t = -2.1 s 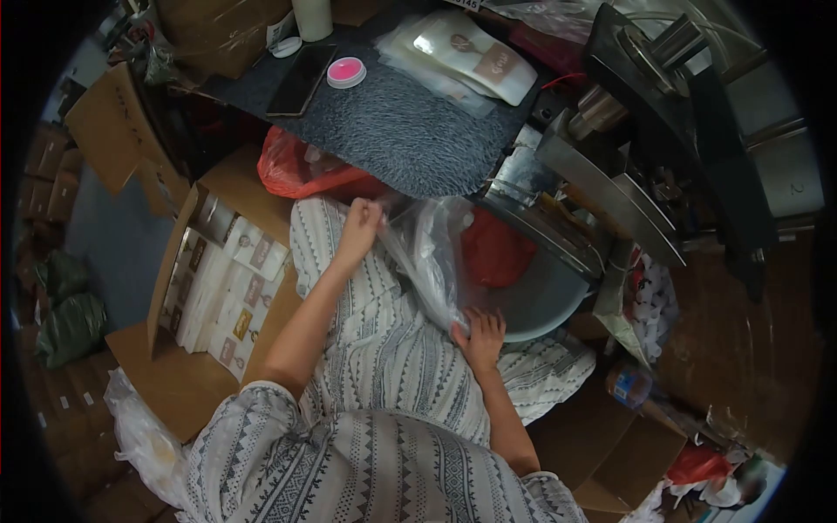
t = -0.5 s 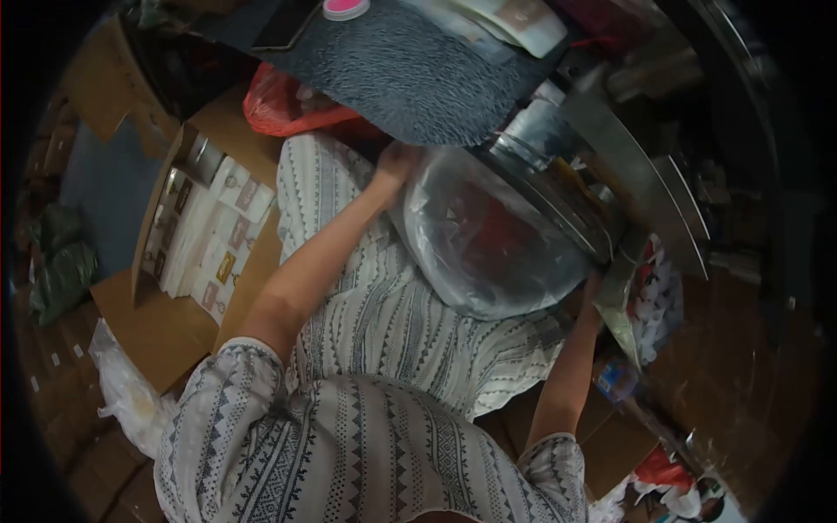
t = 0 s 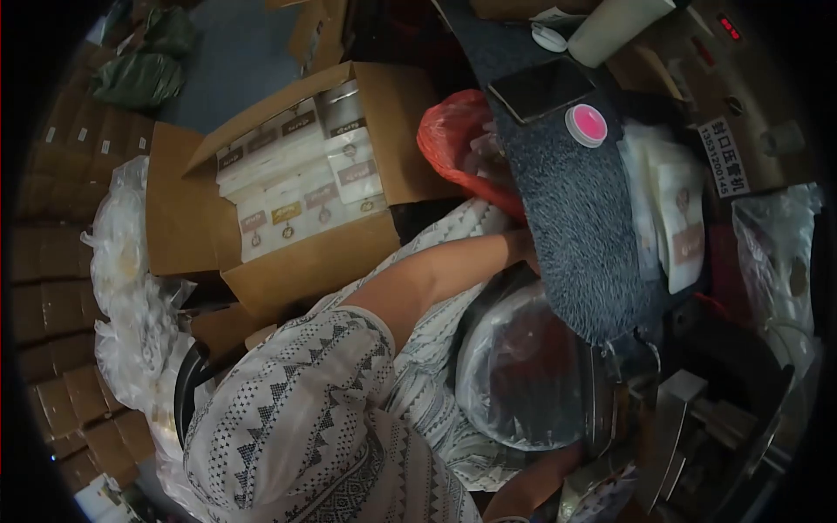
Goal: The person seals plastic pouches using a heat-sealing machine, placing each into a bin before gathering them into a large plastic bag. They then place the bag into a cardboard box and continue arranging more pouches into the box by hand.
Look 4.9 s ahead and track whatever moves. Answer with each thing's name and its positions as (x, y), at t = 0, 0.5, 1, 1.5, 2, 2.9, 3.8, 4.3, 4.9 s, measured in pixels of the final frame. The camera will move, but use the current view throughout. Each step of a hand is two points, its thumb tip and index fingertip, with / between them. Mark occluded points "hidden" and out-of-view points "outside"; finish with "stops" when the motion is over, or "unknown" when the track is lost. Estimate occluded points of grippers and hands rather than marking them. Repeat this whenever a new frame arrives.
stack of printed pouches: (351, 163) (351, 163) (351, 163) (359, 165) (351, 191) (402, 288) (407, 284) (498, 351) (409, 416)
small stack of printed pouches: (340, 115) (340, 115) (340, 115) (340, 115) (340, 115) (350, 132) (337, 142) (359, 317) hidden
left hand: (561, 268)/(574, 264) (565, 281)/(579, 275) (543, 286)/(560, 279) (351, 164)/(341, 171) (322, 188)/(336, 182) (343, 131)/(340, 142) (325, 133)/(323, 124) (368, 307)/(401, 294) (424, 408)/(445, 391)
right hand: (609, 427)/(628, 425) (615, 388)/(631, 387) (601, 385)/(613, 386) (477, 355)/(482, 348) (360, 211)/(396, 185) (411, 287)/(416, 285) (411, 285)/(427, 281) (432, 403)/(460, 370) (467, 435)/(529, 425)

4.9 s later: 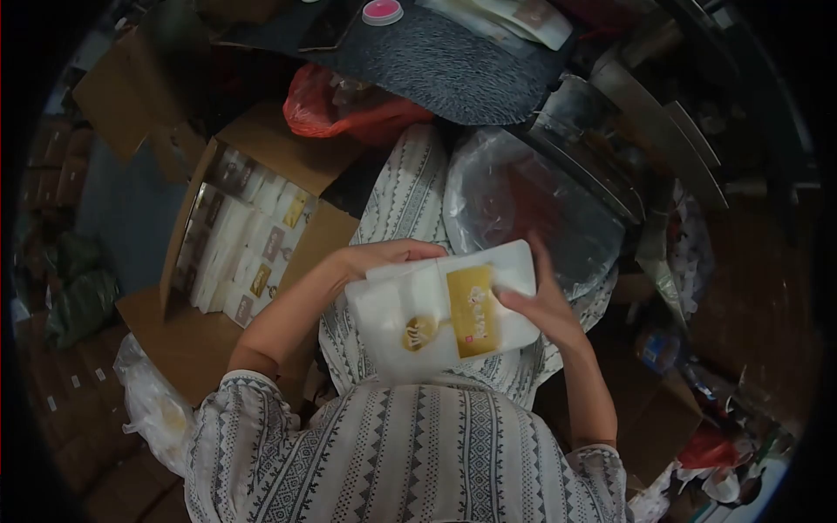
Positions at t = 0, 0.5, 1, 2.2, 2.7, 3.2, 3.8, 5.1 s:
stack of printed pouches: (445, 311) (498, 314) (495, 335) (484, 319) (480, 298) (476, 279) (466, 273) (483, 3)
left hand: (433, 277)/(453, 264) (425, 312)/(439, 281) (407, 278)/(452, 263) (442, 272)/(487, 256) unknown
right hand: (501, 280)/(546, 229) (534, 319)/(546, 297) (528, 344)/(521, 316) (581, 345)/(580, 342) (684, 372)/(683, 371) (686, 369)/(686, 370) (545, 192)/(466, 197) (526, 21)/(571, 17)

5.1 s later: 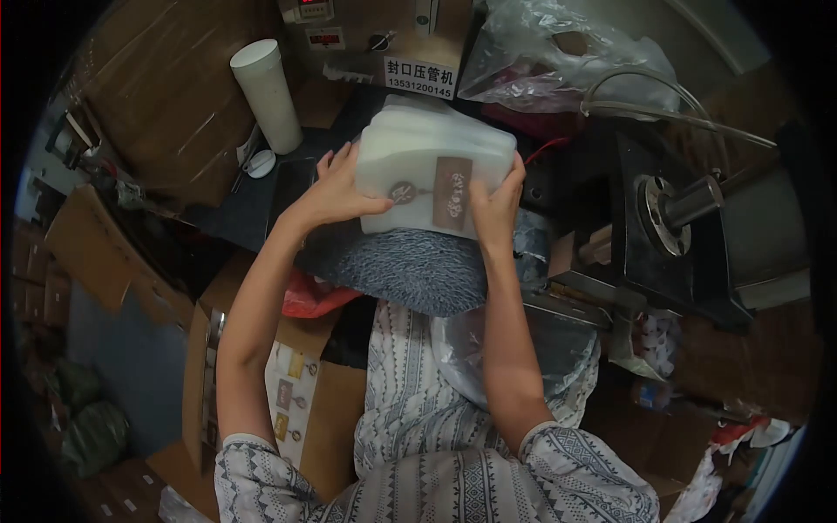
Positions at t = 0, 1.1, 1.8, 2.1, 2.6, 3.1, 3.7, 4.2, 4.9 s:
stack of printed pouches: (432, 177) (436, 212) stops
clear pouch with gold label: hidden hidden (469, 322) (524, 353) (553, 344) (552, 343) hidden hidden hidden
clear pouch with gold label: hidden hidden hidden hidden hidden (436, 275) (493, 327) (515, 345) (560, 353)
white plastic spout: hidden hidden (629, 357) (592, 360) hidden hidden hidden hidden hidden
left hand: (388, 209)/(376, 138) (457, 240)/(461, 202) (472, 350)/(484, 338) (514, 372)/(527, 363) (564, 334)/(560, 339) (452, 313)/(457, 281) (487, 344)/(492, 335) (509, 361)/(513, 354) (559, 323)/(545, 325)
right hand: (476, 183)/(516, 153) (653, 350)/(665, 333) (631, 359)/(638, 353) (593, 366)/(605, 355) (638, 343)/(647, 330) (636, 343)/(644, 335) (643, 348)/(641, 341) (616, 357)/(616, 346) (637, 333)/(640, 318)

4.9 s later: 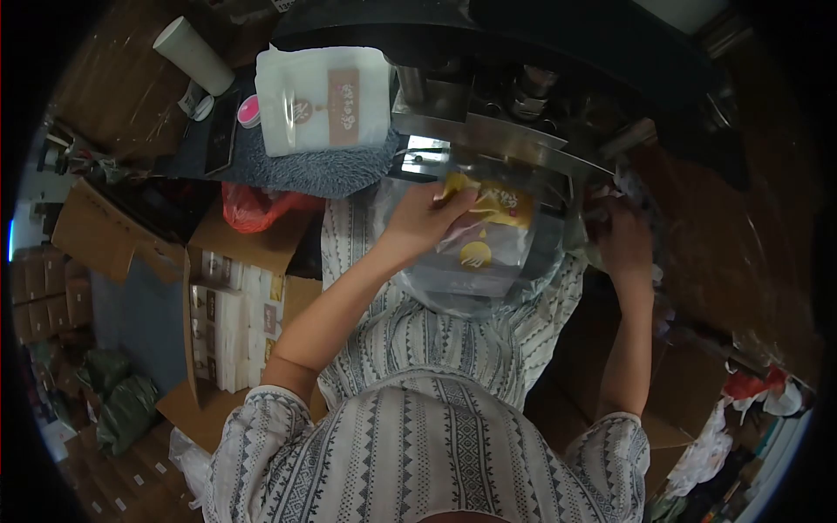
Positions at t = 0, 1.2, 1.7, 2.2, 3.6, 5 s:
clear pouch with gold label: hidden hidden (349, 203) (473, 235) hidden hidden
white plastic spout: hidden hidden (505, 213) (492, 161) hidden hidden
left hand: (468, 192)/(461, 199) (468, 191)/(463, 204) (353, 221)/(357, 206) (472, 209)/(470, 214) (471, 192)/(470, 211) (372, 118)/(365, 112)
right hand: (602, 218)/(605, 199) (600, 212)/(599, 190) (505, 228)/(510, 202) (533, 214)/(543, 178) (606, 210)/(614, 191) (629, 246)/(635, 239)

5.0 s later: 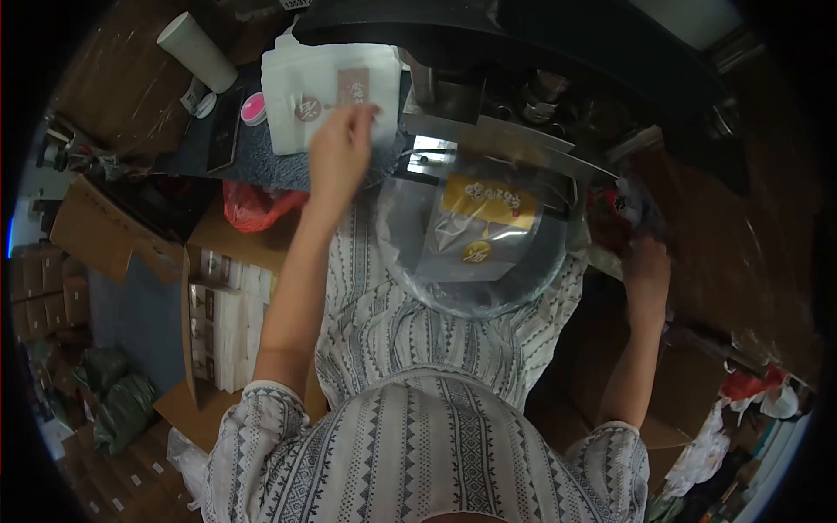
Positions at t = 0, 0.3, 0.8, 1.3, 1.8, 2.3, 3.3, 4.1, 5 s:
clear pouch with gold label: hidden (329, 117) (350, 185) (475, 244) (484, 229) hidden hidden hidden hidden
clear pouch with gold label: hidden hidden hidden hidden (336, 153) (435, 236) (480, 235) hidden hidden
clear pouch with gold label: hidden hidden hidden hidden hidden hidden (374, 209) (483, 224) hidden
clear pouch with gold label: hidden hidden hidden hidden hidden hidden hidden (332, 120) (454, 240)
white plastic spout: hidden hidden (526, 213) (497, 173) hidden hidden hidden hidden hidden
left hand: (380, 118)/(371, 112) (361, 107)/(341, 76) (345, 215)/(347, 200) (465, 228)/(462, 228) (358, 176)/(347, 153) (415, 253)/(416, 243) (354, 230)/(353, 217) (389, 170)/(361, 136) (428, 257)/(434, 248)
right hand: (629, 248)/(635, 241) (596, 215)/(596, 200) (534, 224)/(533, 195) (538, 210)/(541, 177) (612, 226)/(615, 210) (485, 241)/(473, 209) (498, 219)/(508, 200) (615, 209)/(618, 192) (480, 237)/(502, 203)

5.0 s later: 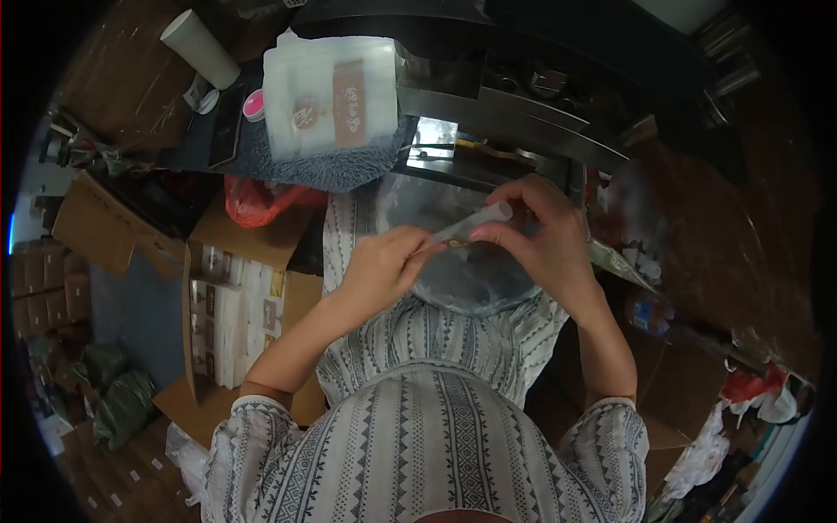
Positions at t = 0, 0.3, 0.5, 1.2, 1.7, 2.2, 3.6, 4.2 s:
clear pouch with gold label: (451, 233) (482, 218) (482, 221) hidden hidden hidden hidden hidden
clear pouch with gold label: hidden hidden hidden (408, 216) (482, 223) (486, 221) hidden hidden
clear pouch with gold label: hidden hidden hidden hidden hidden (341, 163) (488, 210) hidden
clear pouch with gold label: hidden hidden hidden hidden hidden hidden (344, 168) (449, 228)
white plastic spout: hidden hidden hidden hidden hidden hidden (580, 209) (488, 208)
left hand: (425, 251)/(432, 241) (477, 189)/(479, 204) (432, 151)/(418, 142) (389, 236)/(395, 222) (486, 181)/(488, 198) (347, 187)/(338, 170) (344, 197)/(339, 184) (419, 249)/(420, 241)
right hand: (477, 229)/(499, 196) (568, 210)/(580, 187) (605, 202)/(604, 186) (495, 217)/(506, 203) (584, 202)/(588, 188) (610, 214)/(610, 198) (582, 216)/(580, 199) (491, 223)/(503, 202)

